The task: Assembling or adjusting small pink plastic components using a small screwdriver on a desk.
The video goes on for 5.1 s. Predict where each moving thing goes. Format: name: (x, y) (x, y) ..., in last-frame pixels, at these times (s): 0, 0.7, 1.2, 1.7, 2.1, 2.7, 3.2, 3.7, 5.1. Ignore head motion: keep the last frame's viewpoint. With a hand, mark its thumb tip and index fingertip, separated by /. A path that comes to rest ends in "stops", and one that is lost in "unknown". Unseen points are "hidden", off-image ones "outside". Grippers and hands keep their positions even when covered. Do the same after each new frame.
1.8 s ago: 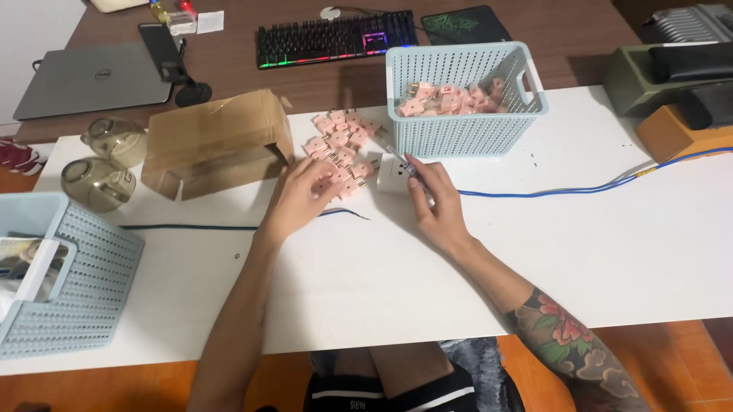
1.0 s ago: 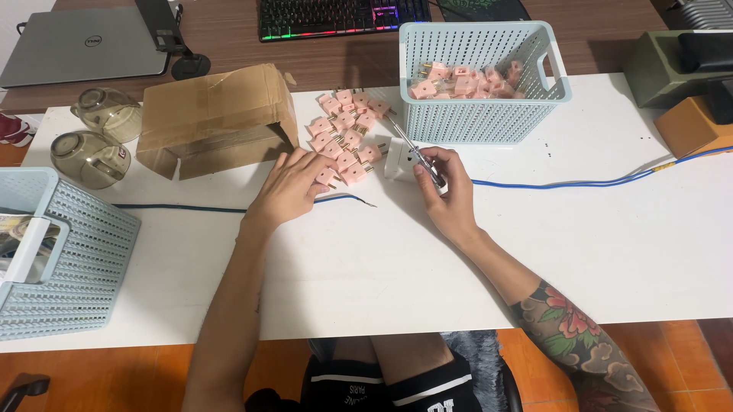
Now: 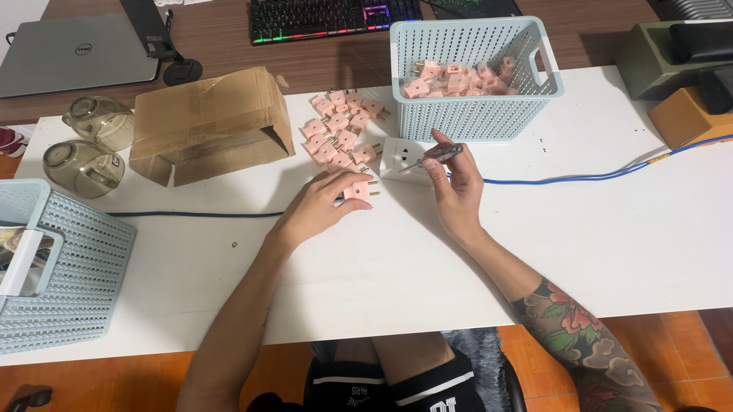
small screwdriver with clear handle: (435, 157) (431, 157) (432, 156) (432, 157) (437, 157) (433, 162) (403, 186) (425, 168) (406, 183)
pink two-pin plug body: (359, 192) (368, 200) (371, 201) (371, 201) (376, 201) (385, 214) (383, 212) (388, 211) (389, 219)
left hand: (368, 206)/(370, 178) (369, 211)/(380, 188) (366, 212)/(382, 191) (367, 212)/(383, 190) (371, 211)/(385, 189) (388, 222)/(393, 212) (387, 226)/(386, 206) (386, 207)/(395, 195) (394, 229)/(383, 213)
right hand: (427, 158)/(432, 132) (426, 161)/(439, 129) (425, 161)/(439, 128) (425, 161)/(439, 129) (431, 160)/(446, 129) (427, 166)/(441, 132) (402, 193)/(402, 159) (426, 172)/(434, 136) (408, 186)/(413, 154)

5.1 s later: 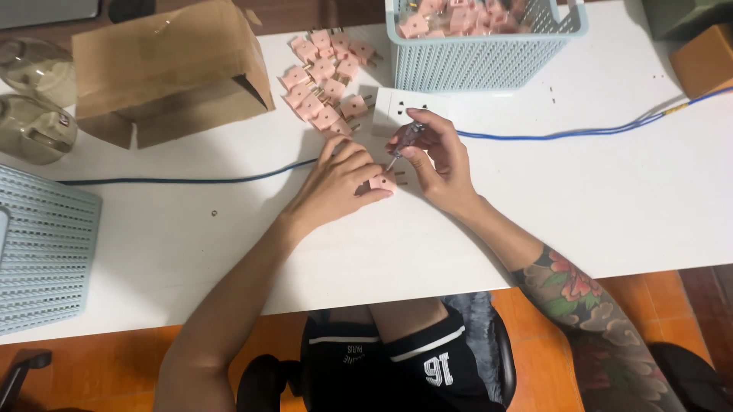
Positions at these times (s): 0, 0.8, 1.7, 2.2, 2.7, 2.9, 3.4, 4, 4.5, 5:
small screwdriver with clear handle: (404, 142) (393, 155) (389, 161) (393, 163) (389, 170) (391, 166) (389, 165) (385, 167) (391, 167) (392, 164)
right hand: (407, 146)/(413, 108) (395, 157)/(391, 126) (391, 159)/(383, 138) (395, 158)/(382, 140) (381, 178)/(376, 159) (393, 167)/(381, 155) (393, 167)/(377, 154) (385, 178)/(383, 163) (393, 170)/(384, 153) (383, 171)/(378, 147)

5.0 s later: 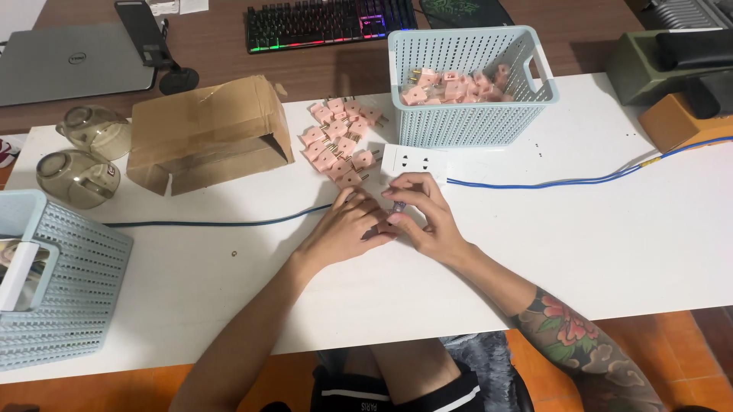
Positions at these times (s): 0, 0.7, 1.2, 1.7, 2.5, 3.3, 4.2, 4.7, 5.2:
small screwdriver with clear handle: (397, 207) (399, 207) (412, 194) (420, 187) (426, 173) (457, 202) hidden hidden hidden
pink two-pin plug body: (387, 229) (391, 224) (391, 225) (391, 225) (389, 226) (389, 221) (387, 214) stops
dark blue cable with stripped ends: (213, 224) (213, 224) (215, 224) (188, 222) (214, 224) stops
left hand: (395, 239)/(386, 219) (393, 238)/(379, 221) (343, 225)/(341, 201) (296, 217)/(293, 210) (394, 240)/(390, 216) (386, 212)/(393, 197) (382, 207)/(389, 193) stops
right hand: (390, 213)/(385, 192) (397, 211)/(387, 192) (414, 193)/(407, 172) (423, 187)/(421, 163) (420, 179)/(422, 150) (426, 189)/(423, 214) outside/(589, 411) outside outside

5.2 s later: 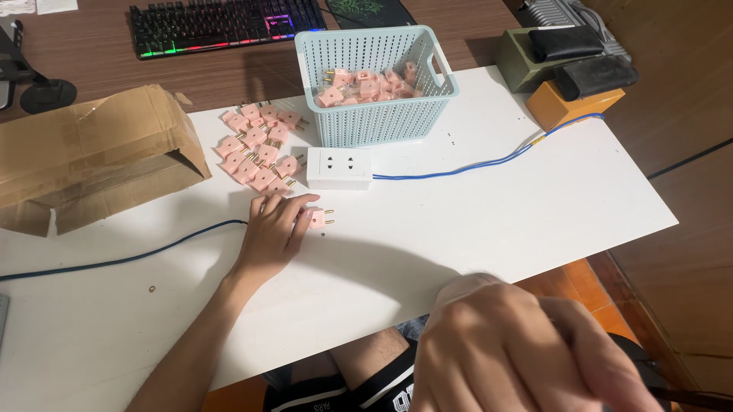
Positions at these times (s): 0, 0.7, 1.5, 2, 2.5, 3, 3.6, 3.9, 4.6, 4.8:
small screwdriver with clear handle: hidden hidden (404, 273) (456, 336) (446, 276) (364, 237) (341, 225) (351, 215) (349, 206) (342, 217)
pink two-pin plug body: (316, 217) (319, 219) (314, 218) (306, 214) (279, 209) (268, 200) (271, 201) (278, 202) (293, 214) (299, 220)
left hand: (310, 214)/(317, 198) (304, 215)/(315, 202) (305, 210)/(310, 198) (293, 206)/(302, 193) (273, 199)/(278, 184) (261, 193)/(265, 176) (264, 192)/(267, 175) (275, 197)/(278, 179) (290, 204)/(295, 189) (297, 208)/(302, 195)
right hand: (640, 411)/(561, 404) (653, 410)/(575, 400) (496, 188)/(496, 262) (402, 354)/(397, 379) (390, 338)/(443, 355) (332, 245)/(322, 241) (306, 236)/(296, 230) (323, 222)/(309, 212) (323, 210)/(319, 195) (310, 231)/(309, 204)

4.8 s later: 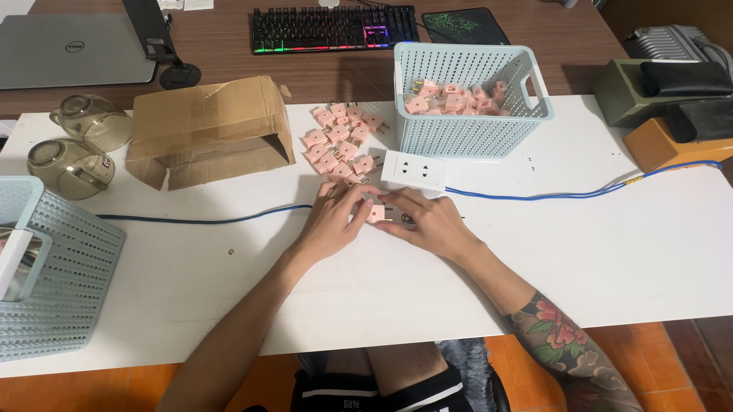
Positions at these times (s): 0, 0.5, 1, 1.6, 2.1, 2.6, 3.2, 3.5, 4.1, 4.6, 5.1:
small screwdriver with clear handle: (412, 219) (405, 231) (403, 234) (419, 218) (422, 216) (429, 217) (427, 199) (438, 185) (430, 179) (424, 184) (419, 193)
pink two-pin plug body: (376, 213) (378, 226) (375, 230) stops
pink plug cover: hidden hidden hidden (389, 211) (392, 205) (406, 205) (426, 204) (438, 204) stops
left hand: (373, 202)/(379, 190) (377, 214)/(382, 205) (374, 246)/(379, 211) (370, 246)/(372, 200) (377, 242)/(376, 228) (379, 242)/(376, 228) (379, 242)/(377, 228) (379, 242)/(379, 229) (368, 213)/(366, 198) (379, 238)/(376, 221) (381, 244)/(379, 229)
right hand: (380, 226)/(383, 200) (380, 239)/(384, 219) (379, 244)/(380, 224) (392, 225)/(394, 206) (393, 218)/(398, 204) (408, 220)/(410, 213) (418, 207)/(413, 197) (423, 191)/(419, 164) (424, 183)/(427, 160) (416, 187)/(418, 169) (411, 199)/(412, 178)

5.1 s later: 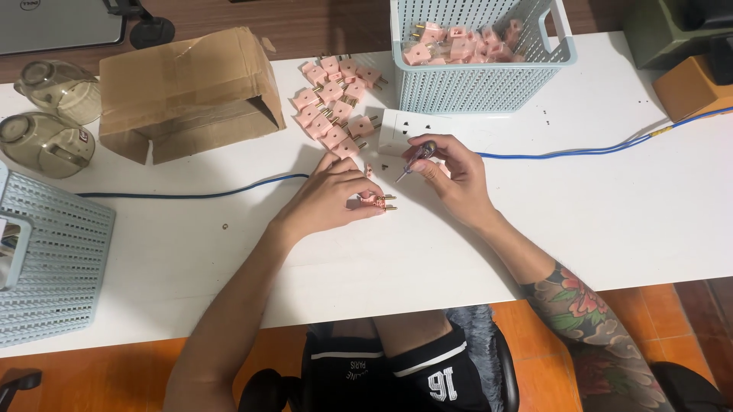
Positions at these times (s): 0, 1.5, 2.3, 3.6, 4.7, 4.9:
small screwdriver with clear handle: (419, 158) (415, 163) (419, 160) (405, 154) (394, 157) (394, 156)
dark blue cable with stripped ends: (200, 196) (200, 196) (200, 196) (180, 197) (210, 196) (210, 195)
left hand: (380, 213)/(378, 197) (383, 212)/(373, 202) (381, 221)/(373, 200) (310, 176)/(307, 179) (362, 215)/(346, 196) (359, 214)/(346, 198)
right hand: (410, 164)/(412, 140) (408, 168)/(408, 146) (409, 168)/(411, 144) (415, 165)/(416, 155) (413, 166)/(412, 163) (413, 164)/(411, 159)

